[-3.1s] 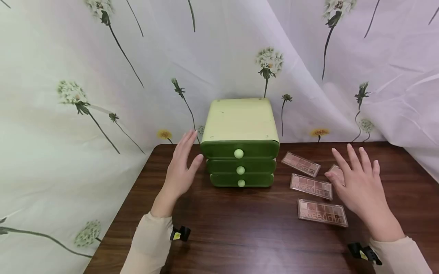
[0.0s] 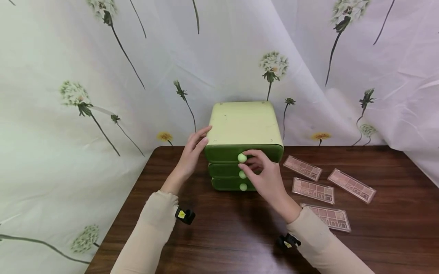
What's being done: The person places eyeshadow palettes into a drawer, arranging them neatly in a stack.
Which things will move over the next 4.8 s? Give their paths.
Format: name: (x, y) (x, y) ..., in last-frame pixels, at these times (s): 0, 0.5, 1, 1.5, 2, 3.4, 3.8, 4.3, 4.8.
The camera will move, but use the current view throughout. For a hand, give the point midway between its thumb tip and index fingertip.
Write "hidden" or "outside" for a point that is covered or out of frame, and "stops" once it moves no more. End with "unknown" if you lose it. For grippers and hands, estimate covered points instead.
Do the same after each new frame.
dark green drawer with round knob: (244, 153) (244, 154) (244, 158) (243, 163) (243, 169) (244, 181) stops
right hand: (232, 160) (231, 161) (232, 166) (232, 172) (232, 181) (234, 202) (235, 202) (251, 212) (283, 214)

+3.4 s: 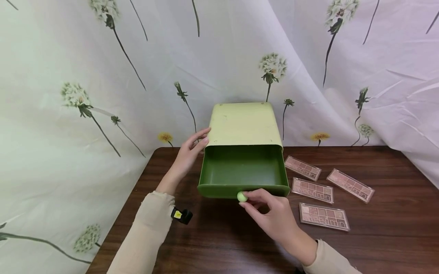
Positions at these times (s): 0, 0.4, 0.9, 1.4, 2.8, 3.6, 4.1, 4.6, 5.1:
clear pink eyeshadow palette: (324, 217) (324, 217) (324, 217) (324, 217) (324, 217) (323, 216) (324, 216) (326, 211) (328, 207)
right hand: (233, 201) (234, 200) (250, 210) (281, 212) (316, 214) (314, 218) (315, 219) (319, 216) (322, 215)

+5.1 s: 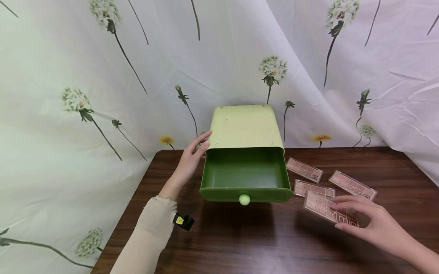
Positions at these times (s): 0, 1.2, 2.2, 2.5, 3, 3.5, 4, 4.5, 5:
clear pink eyeshadow palette: (331, 211) (324, 184) (281, 168) (264, 165) (246, 167) (242, 172) stops
right hand: (325, 217) (318, 192) (275, 177) (258, 172) (240, 175) (235, 177) (236, 178) (236, 177) (247, 170)

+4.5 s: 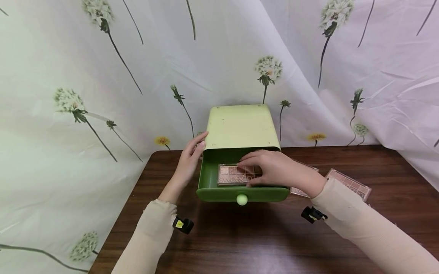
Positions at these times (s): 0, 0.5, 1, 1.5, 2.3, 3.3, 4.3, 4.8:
clear pink eyeshadow palette: (309, 192) (309, 192) (309, 192) (309, 192) (309, 192) (310, 191) (314, 190) (319, 183)
right hand: (233, 177) (244, 169) (275, 169) (295, 175) (302, 184) (299, 191) (304, 189) (309, 185)

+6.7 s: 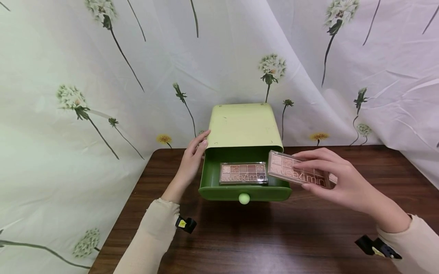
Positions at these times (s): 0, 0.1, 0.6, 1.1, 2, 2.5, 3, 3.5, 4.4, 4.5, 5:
clear pink eyeshadow palette: (297, 170) (292, 170) (269, 168) (253, 166) (243, 172) stops
right hand: (289, 177) (284, 177) (261, 176) (247, 172) (235, 178) (237, 179) (243, 170) (269, 164) (293, 163) (294, 163) (297, 158)

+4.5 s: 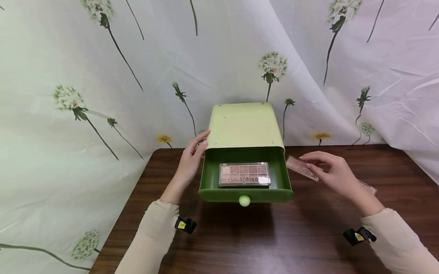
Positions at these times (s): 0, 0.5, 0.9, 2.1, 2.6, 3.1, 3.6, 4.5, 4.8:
clear pink eyeshadow palette: (303, 168) (303, 168) (303, 168) (304, 168) (303, 169) (303, 171) (306, 170) (311, 175) (316, 177)
right hand: (295, 164) (299, 158) (297, 159) (291, 168) (290, 170) (291, 171) (294, 172) (300, 179) (305, 181)

